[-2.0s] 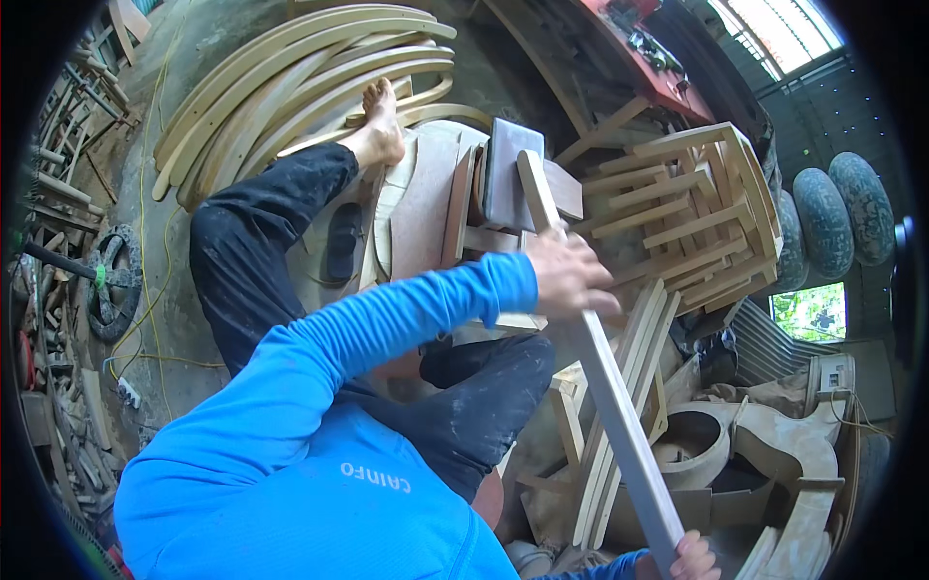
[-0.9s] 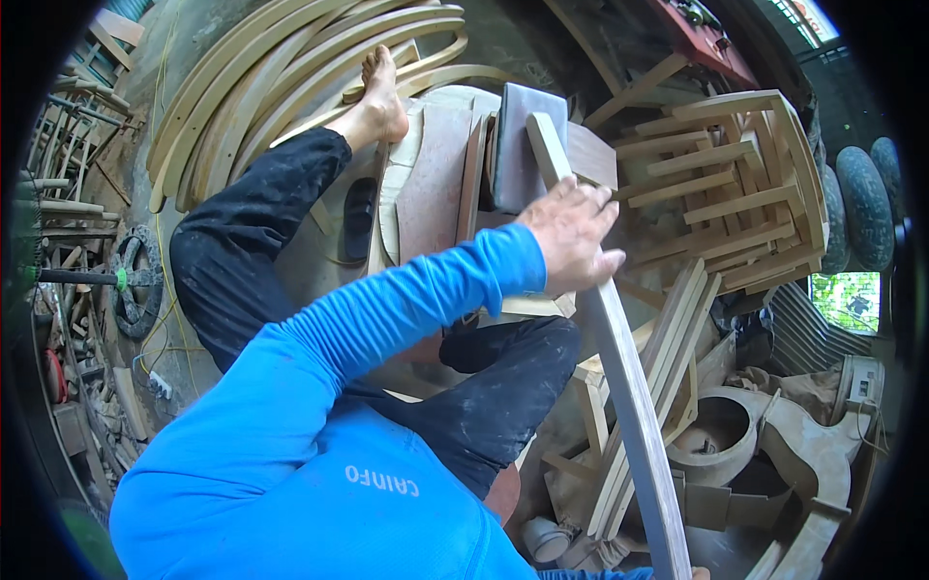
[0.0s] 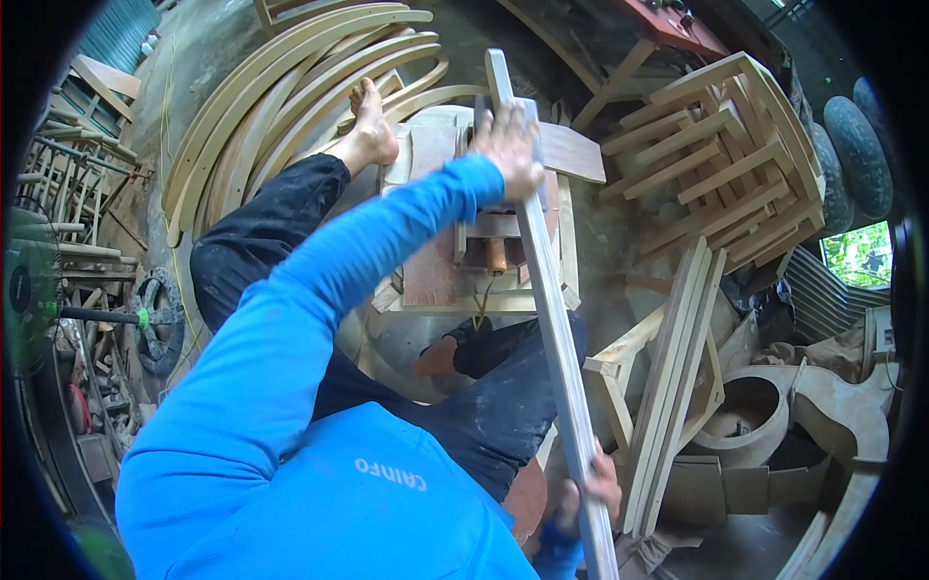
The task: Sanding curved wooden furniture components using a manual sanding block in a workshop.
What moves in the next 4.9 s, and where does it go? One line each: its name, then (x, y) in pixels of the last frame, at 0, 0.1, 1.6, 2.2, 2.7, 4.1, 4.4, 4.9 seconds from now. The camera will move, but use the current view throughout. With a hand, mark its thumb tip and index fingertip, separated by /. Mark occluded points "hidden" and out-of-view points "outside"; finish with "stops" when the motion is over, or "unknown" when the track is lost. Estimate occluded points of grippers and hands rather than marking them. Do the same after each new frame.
long curved wooden rail: (552, 312) (555, 320) (516, 327) (544, 280) (511, 166) (518, 165) (545, 287) (533, 204)
left hand: (534, 165)/(527, 115) (550, 211)/(540, 154) (529, 208)/(514, 148) (547, 184)/(532, 129) (514, 71)/(502, 31) (517, 90)/(500, 43) (551, 230)/(534, 168) (538, 134)/(522, 85)
right hand: (564, 487)/(585, 481) (577, 527)/(601, 525) (519, 538)/(542, 483) (583, 532)/(609, 497) (560, 393)/(580, 355) (548, 365)/(572, 328) (600, 554)/(620, 526) (592, 447)/(609, 416)

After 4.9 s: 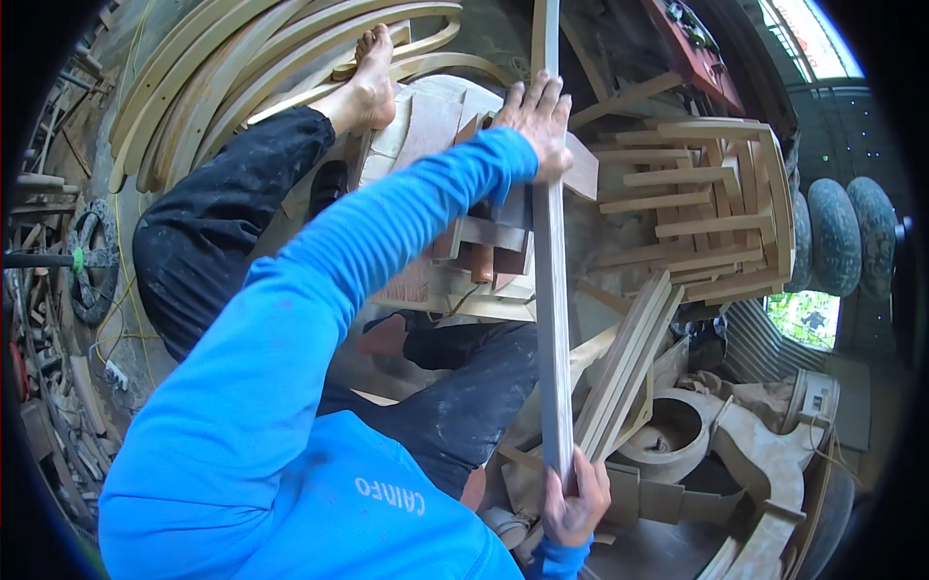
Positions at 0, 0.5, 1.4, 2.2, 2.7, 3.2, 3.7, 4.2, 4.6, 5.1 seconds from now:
long curved wooden rail: (549, 232) (544, 111) (537, 53) (524, 155) (537, 18) (553, 42) (527, 232) (553, 288) (549, 174) (547, 79)
left hand: (563, 151)/(562, 94) (566, 42)/outside (558, 21)/outside (538, 190)/(517, 114) (417, 92)/(432, 40) (459, 112)/(488, 63) (558, 146)/(563, 95) (573, 234)/(576, 183) (557, 85)/(563, 45) (572, 39)/outside
right hand: (558, 473)/(578, 448) (533, 277)/(561, 249) (529, 140)/(557, 119) (523, 372)/(546, 340) (540, 135)/(564, 119) (541, 164)/(564, 148) (525, 463)/(543, 444) (562, 539)/(587, 515) (562, 399)/(586, 368) (537, 208)/(566, 185)

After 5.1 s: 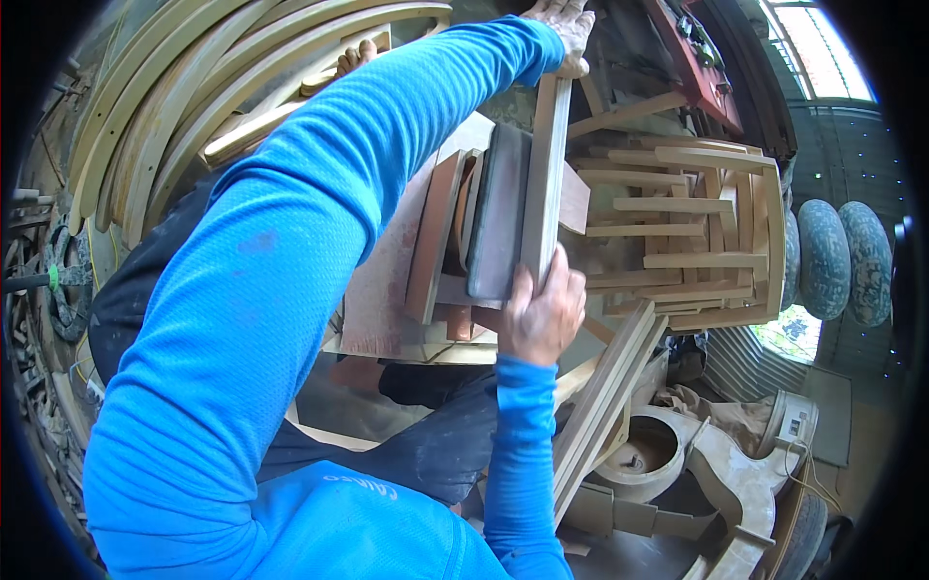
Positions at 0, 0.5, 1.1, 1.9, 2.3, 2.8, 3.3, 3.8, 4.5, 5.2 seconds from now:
long curved wooden rail: (552, 116) (552, 102) (518, 362) (551, 432) (549, 311) (551, 139) (522, 341) (559, 179) (554, 411) (590, 346)
left hand: (584, 67)/(589, 14) (571, 71)/(574, 18) (544, 140)/(553, 75) (567, 260)/(566, 190) (568, 138)/(573, 79) (568, 135)/(564, 76) (554, 261)/(552, 202) (593, 225)/(583, 162) (523, 405)/(560, 354) (599, 343)/(596, 268)
right hand: (527, 273)/(561, 247) (531, 222)/(567, 199) (519, 571)/(544, 550) outside (541, 524)/(569, 504) (548, 292)/(582, 254) (523, 537)/(550, 506) (579, 364)/(611, 311) outside/(613, 573) (610, 509)/(655, 481)

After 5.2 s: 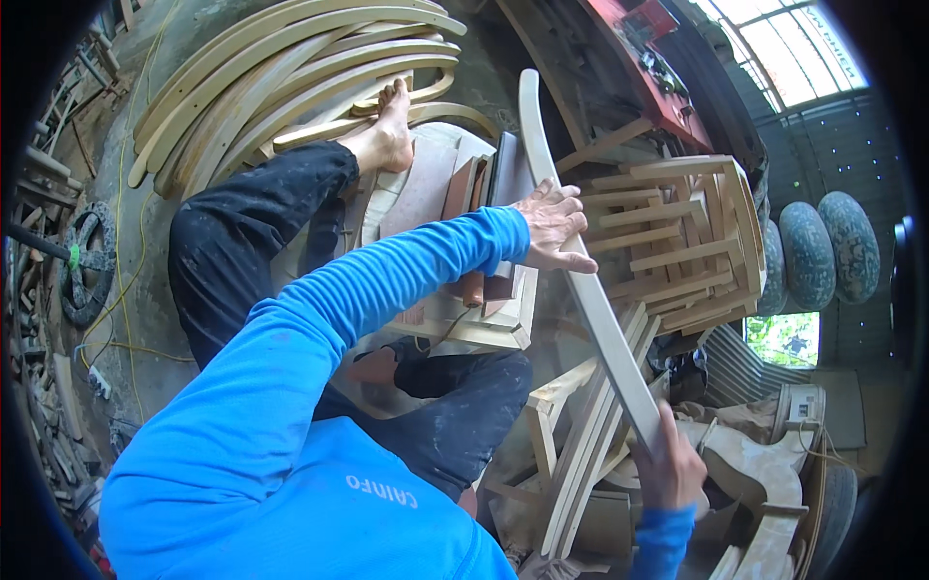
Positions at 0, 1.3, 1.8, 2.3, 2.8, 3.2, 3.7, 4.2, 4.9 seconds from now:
long curved wooden rail: (584, 283) (561, 302) (548, 164) (538, 324) (563, 388) (562, 315) (536, 160) (572, 298) (587, 307)
left hand: (590, 277)/(580, 231) (601, 325)/(590, 274) (546, 317)/(544, 266) (579, 336)/(588, 293) (599, 311)/(590, 285) (583, 240)/(572, 221) (565, 237)/(557, 215) (593, 262)/(590, 227) (606, 254)/(589, 215)
right hand: (631, 444)/(667, 404) (543, 495)/(567, 466) (547, 222)/(569, 190) (518, 474)/(544, 447) (496, 556)/(529, 534) (510, 502)/(520, 498) (512, 233)/(521, 215) (527, 488)/(519, 485) (548, 491)/(545, 489)

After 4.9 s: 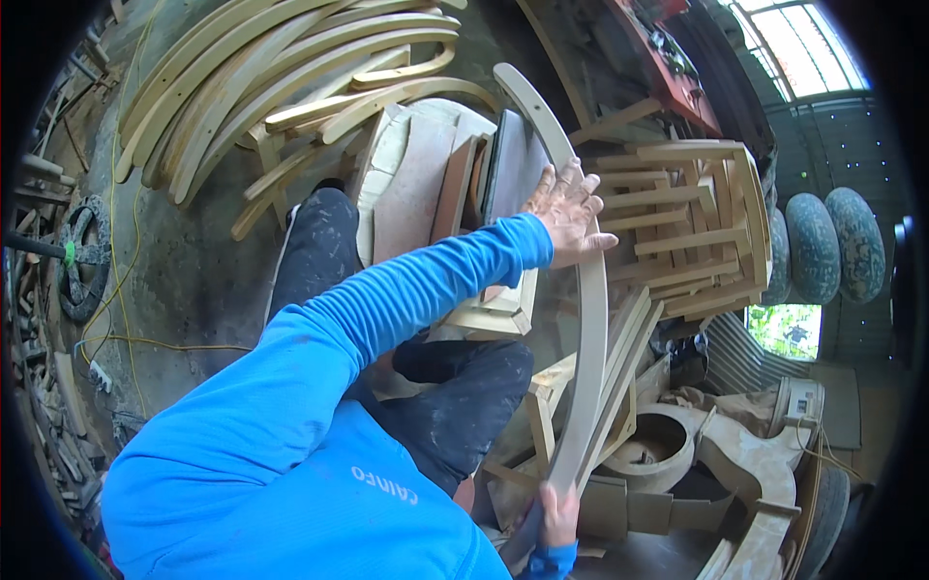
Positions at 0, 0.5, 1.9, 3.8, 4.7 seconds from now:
long curved wooden rail: (592, 297) (550, 170) (639, 354) (753, 130) (706, 306)
left hand: (613, 242)/(597, 199) (575, 212)/(564, 176) (602, 282)/(628, 268) (638, 150)/(632, 128) (633, 230)/(636, 208)
right hand: (546, 485)/(543, 482) (529, 246)/(550, 247) (635, 428)/(665, 416) (855, 187)/(855, 153) (761, 418)/(780, 394)

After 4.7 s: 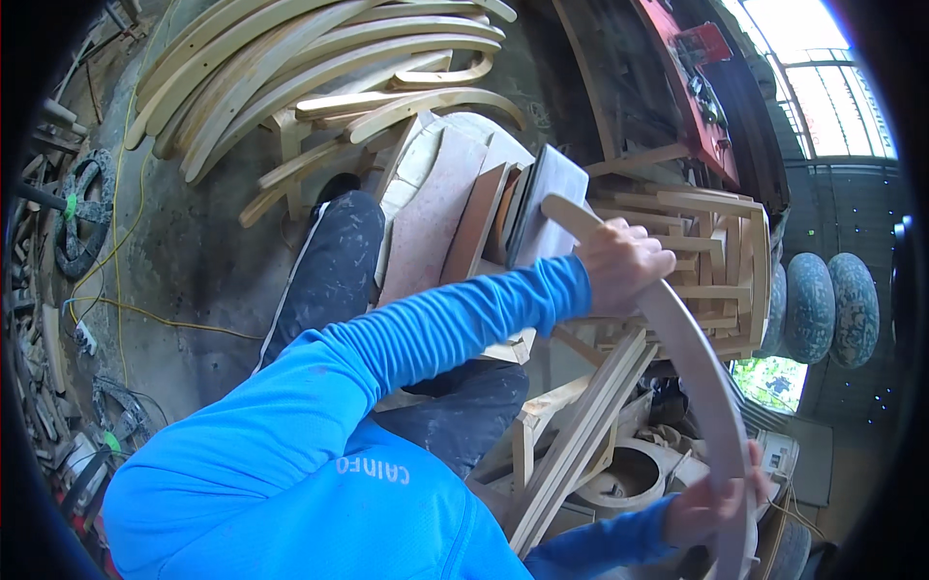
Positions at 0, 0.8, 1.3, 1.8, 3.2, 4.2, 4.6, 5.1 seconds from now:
long curved wooden rail: (704, 377) (651, 360) (657, 362) (773, 325) (674, 427) (692, 458) (739, 381) (637, 373)
left hand: (648, 289)/(655, 271) (632, 252)/(637, 244) (616, 241)/(633, 217) (673, 267)/(669, 247) (595, 454)/(627, 410) (604, 404)/(662, 363) (644, 323)/(647, 300) (592, 262)/(607, 255)
right hand: (735, 484)/(756, 464) (641, 449)/(668, 449) (651, 424)/(679, 415) (844, 392)/(843, 354) (740, 489)/(735, 470) (775, 519)/(784, 508) (847, 440)/(866, 407) (667, 461)/(677, 459)

